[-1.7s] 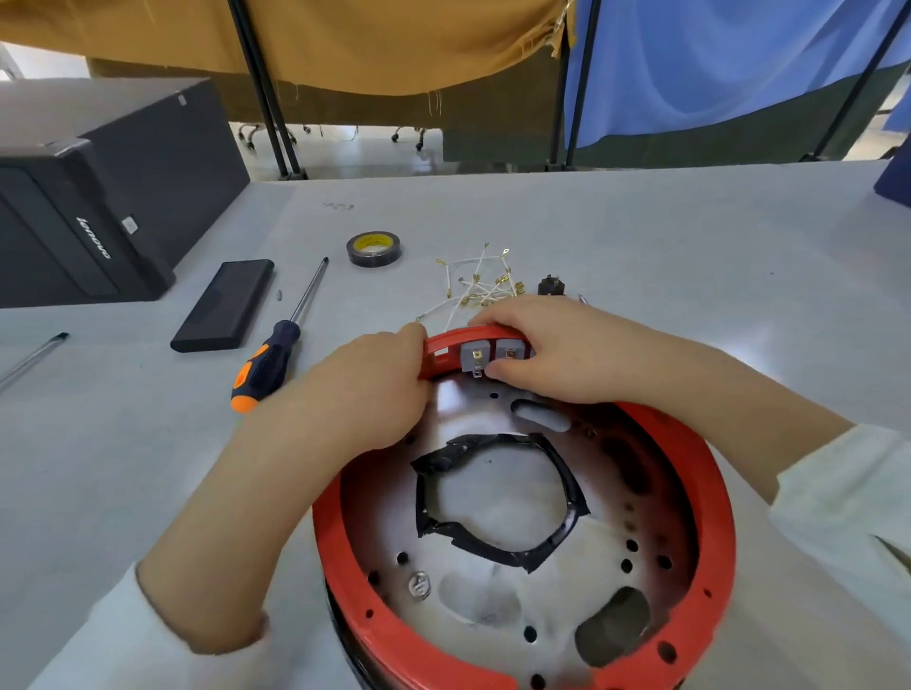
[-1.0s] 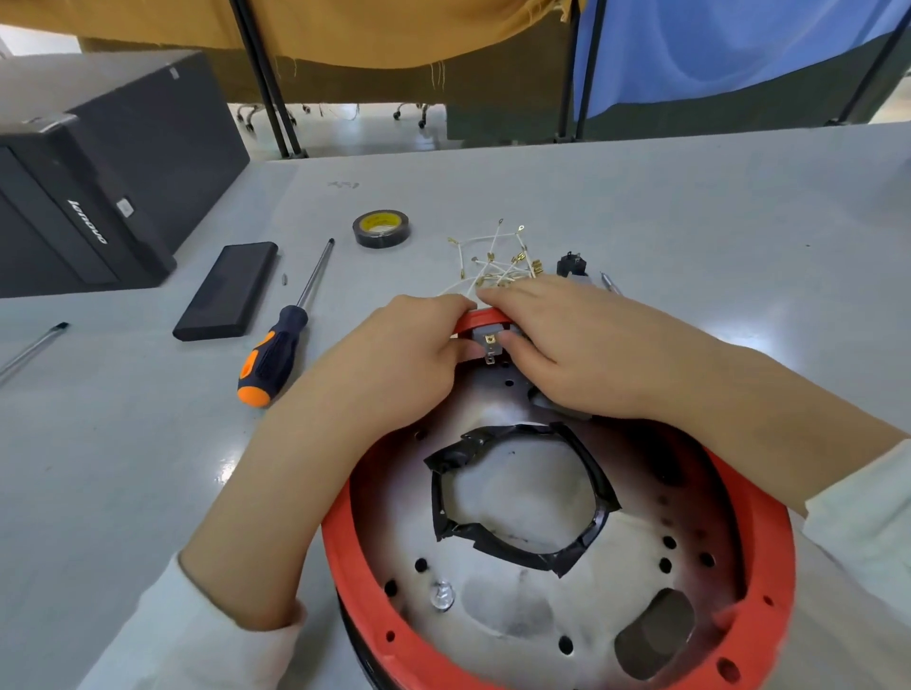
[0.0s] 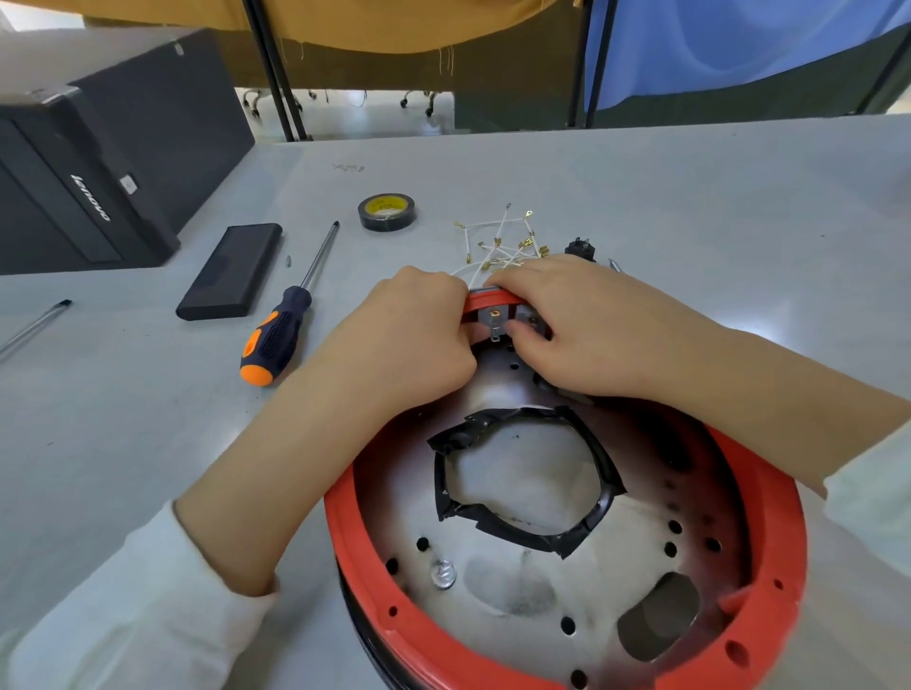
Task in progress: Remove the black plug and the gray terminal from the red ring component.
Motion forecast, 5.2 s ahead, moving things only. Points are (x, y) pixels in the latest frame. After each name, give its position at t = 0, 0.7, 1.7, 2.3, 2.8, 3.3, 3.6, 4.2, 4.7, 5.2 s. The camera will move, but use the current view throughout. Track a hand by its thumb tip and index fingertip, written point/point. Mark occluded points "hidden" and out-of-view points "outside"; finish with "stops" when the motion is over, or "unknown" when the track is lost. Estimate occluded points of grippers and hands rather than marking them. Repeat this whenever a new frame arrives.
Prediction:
red ring component with metal base: (565, 501) (564, 502) (556, 500) (545, 490) (546, 490) (548, 489) (548, 490) (550, 483) stops
gray terminal block: (494, 319) (491, 319) (493, 318) (495, 313) (494, 313) (494, 313) (495, 311) (495, 312) (494, 309) (486, 281)
left hand: (476, 315)/(449, 326) (476, 313)/(456, 320) (484, 312)/(451, 326) (484, 304)/(456, 318) (476, 292)/(449, 318) (478, 304)/(454, 317) (475, 301)/(451, 308) (480, 311)/(475, 288) (452, 313)/(450, 301) (453, 309)/(454, 293)
right hand: (508, 319)/(497, 314) (512, 321)/(500, 316) (505, 316)/(505, 315) (509, 306)/(505, 305) (506, 299)/(501, 303) (509, 316)/(492, 302) (511, 312)/(499, 302) (504, 318)/(483, 283) (506, 305)/(485, 279) (503, 301)/(488, 274)

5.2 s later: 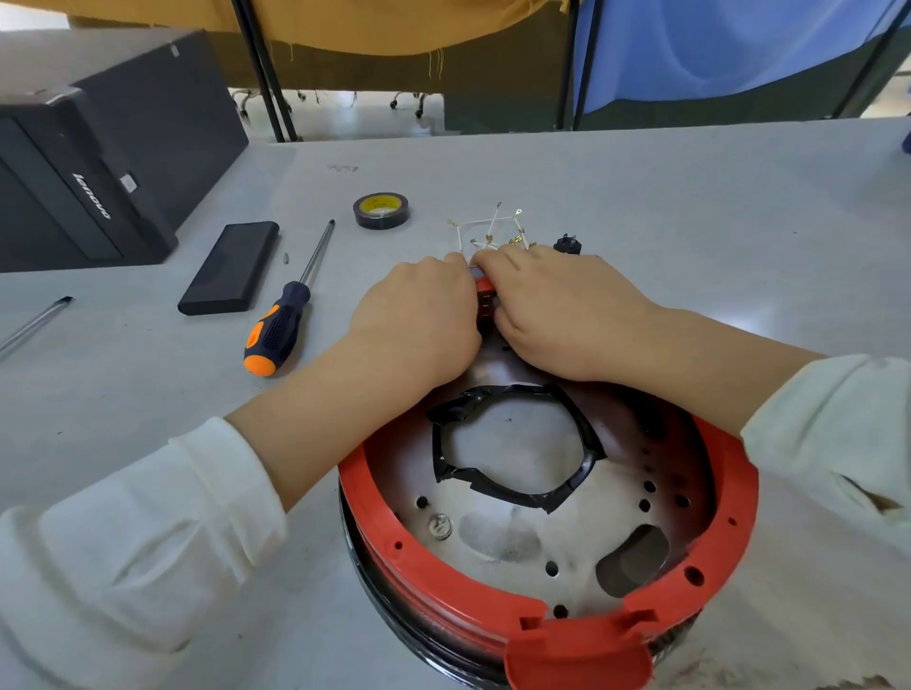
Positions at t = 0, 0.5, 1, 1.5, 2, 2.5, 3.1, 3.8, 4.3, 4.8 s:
gray terminal block: (480, 275) (483, 280) (483, 270) (487, 248) (618, 277) hidden hidden (540, 265) hidden hidden
gray terminal block: hidden hidden hidden hidden (573, 271) (557, 273) (496, 272) (496, 267) (496, 267) hidden
left hand: (448, 302)/(449, 286) (439, 300)/(447, 291) (446, 298)/(445, 289) (467, 300)/(472, 218) (488, 305)/(470, 293) (490, 302)/(472, 292) (489, 306)/(474, 295) (442, 299)/(459, 297) (482, 308)/(470, 292) (472, 299)/(474, 293)
right hand: (496, 293)/(481, 268) (496, 290)/(481, 277) (484, 294)/(472, 259) (472, 256)/(478, 262) (610, 297)/(606, 272) (564, 286)/(549, 254) (493, 287)/(491, 263) (518, 226)/(516, 233) (518, 296)/(504, 291) (518, 293)/(500, 284)

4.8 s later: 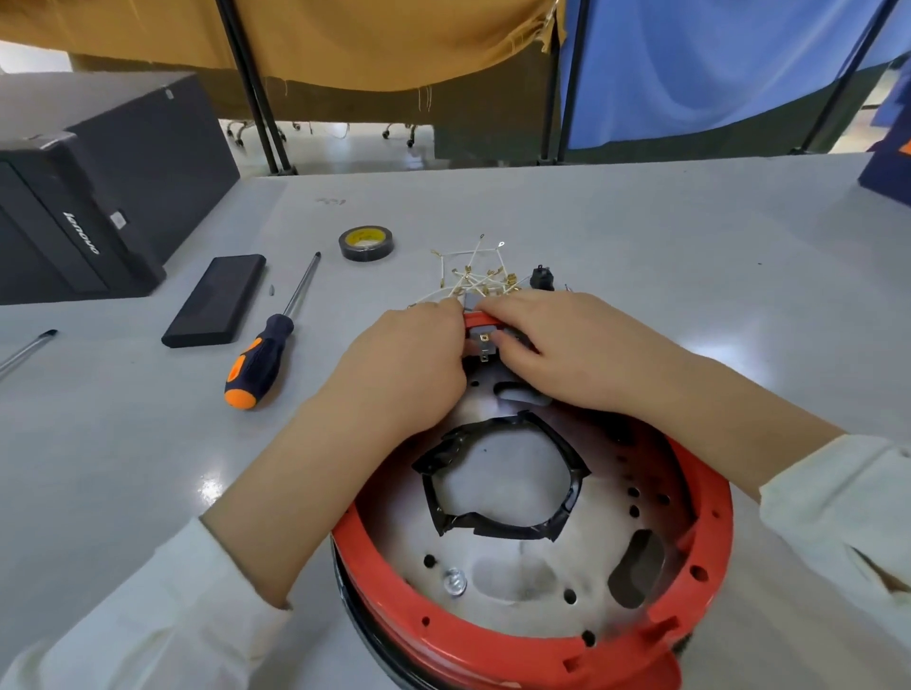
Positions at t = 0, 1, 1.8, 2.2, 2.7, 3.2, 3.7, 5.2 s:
left hand: (448, 332)/(449, 326) (460, 344)/(450, 336) (456, 342)/(450, 330) (453, 349)/(446, 336) (460, 347)/(449, 337) (455, 346)/(451, 329) (456, 348)/(454, 328) (465, 338)/(447, 338)
right hand: (491, 327)/(475, 317) (498, 334)/(475, 321) (497, 338)/(475, 317) (497, 337)/(459, 305) (497, 333)/(470, 309) (501, 332)/(472, 312) (499, 332)/(472, 311) (495, 339)/(513, 350)

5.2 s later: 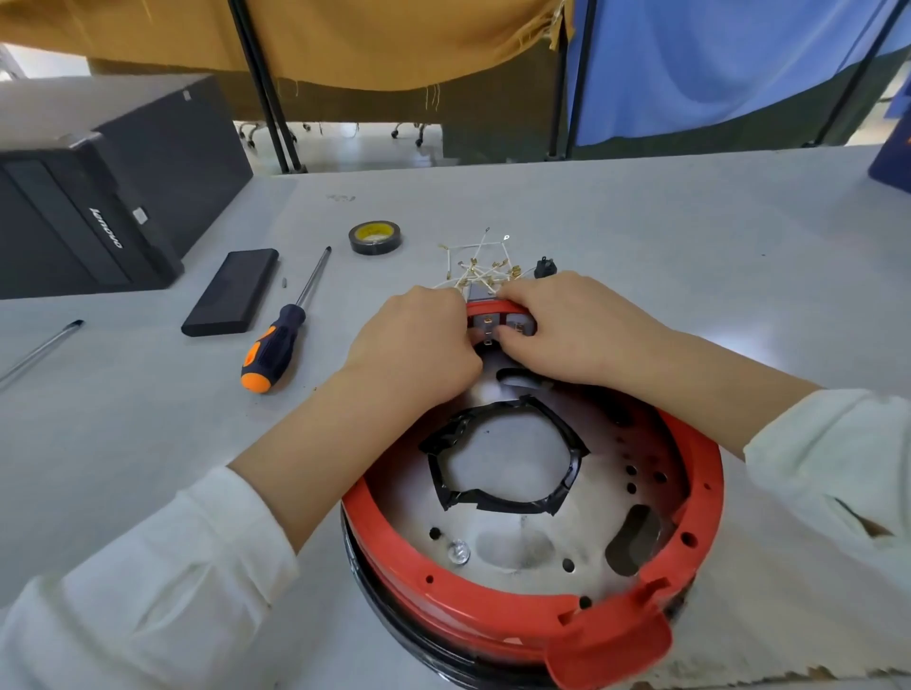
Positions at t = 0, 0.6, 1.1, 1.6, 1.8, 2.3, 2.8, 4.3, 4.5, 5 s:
right hand: (497, 325)/(514, 334) (494, 314)/(505, 310) (493, 315)/(502, 310) (499, 318)/(505, 306) (501, 319)/(506, 303) (500, 318)/(506, 302) (501, 319)/(506, 299) (503, 323)/(509, 304) (499, 318)/(505, 302) (496, 315)/(503, 298)

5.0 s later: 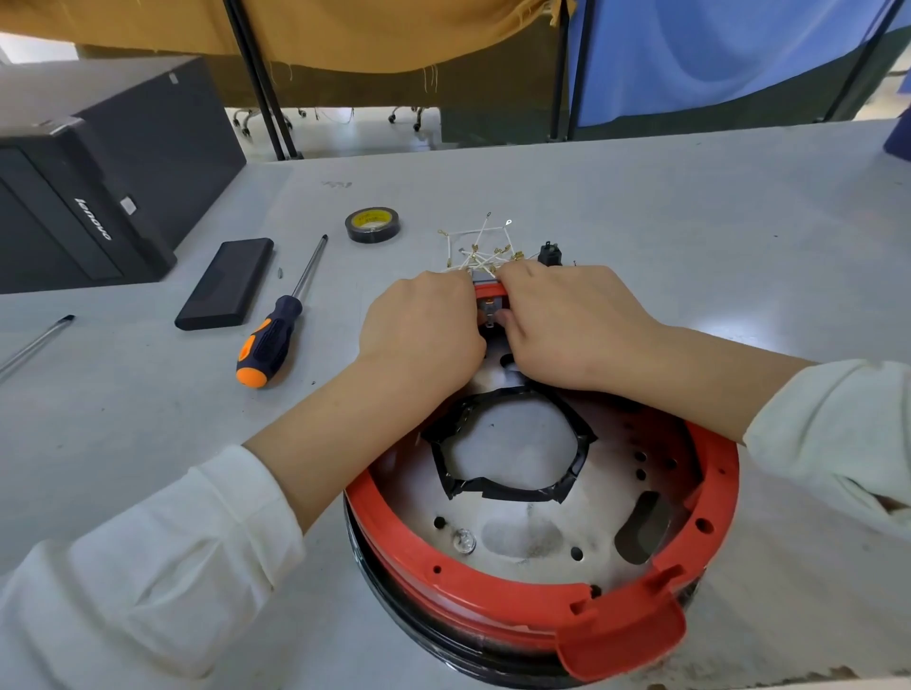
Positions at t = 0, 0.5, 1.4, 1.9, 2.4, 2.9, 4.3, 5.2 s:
red ring component with metal base: (541, 458) (539, 459) (538, 465) (542, 465) (535, 469) (532, 467) (544, 491) (539, 490)
gray terminal block: (490, 307) (488, 308) (485, 267) (554, 214) (561, 282) hidden hidden hidden
gray terminal block: hidden hidden (518, 319) (524, 316) (523, 317) (522, 315) (485, 329) (486, 326)
left hand: (452, 314)/(458, 303) (451, 315)/(455, 306) (453, 309)/(461, 293) (464, 316)/(475, 294) (461, 301)/(472, 298) (456, 305)/(467, 300) (443, 322)/(452, 305) (448, 328)/(447, 307)
right hand: (500, 303)/(506, 286) (502, 304)/(508, 285) (477, 266)/(488, 253) (536, 225)/(544, 196) (557, 292)/(539, 268) (520, 293)/(498, 293) (498, 319)/(480, 303) (504, 327)/(487, 297)

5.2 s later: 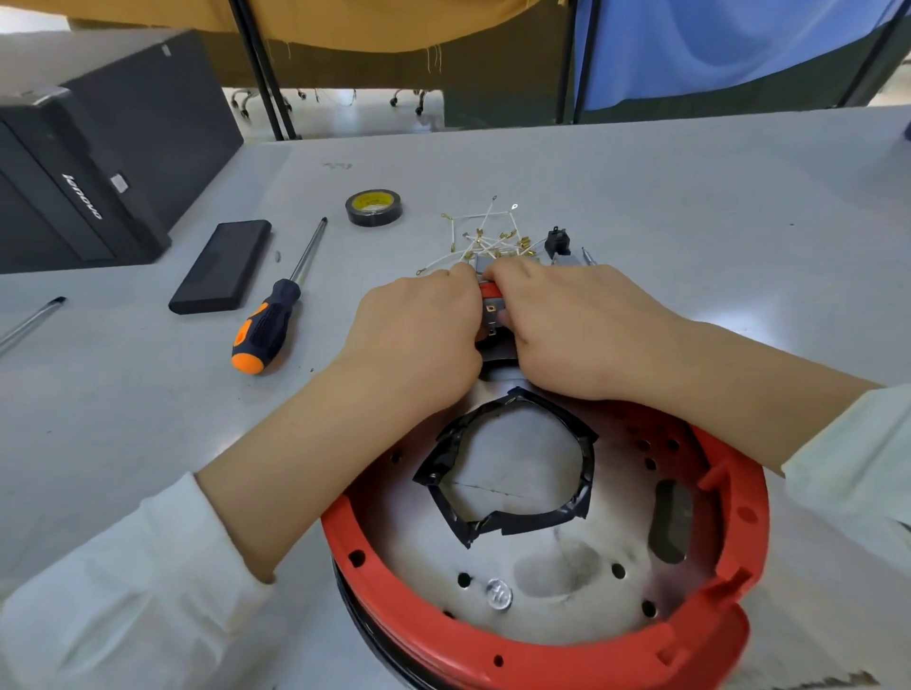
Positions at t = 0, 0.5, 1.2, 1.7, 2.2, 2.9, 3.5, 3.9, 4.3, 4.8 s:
red ring component with metal base: (545, 484) (539, 479) (550, 480) (545, 468) (547, 476) (538, 469) (541, 473) (536, 465) (541, 474) (536, 465)

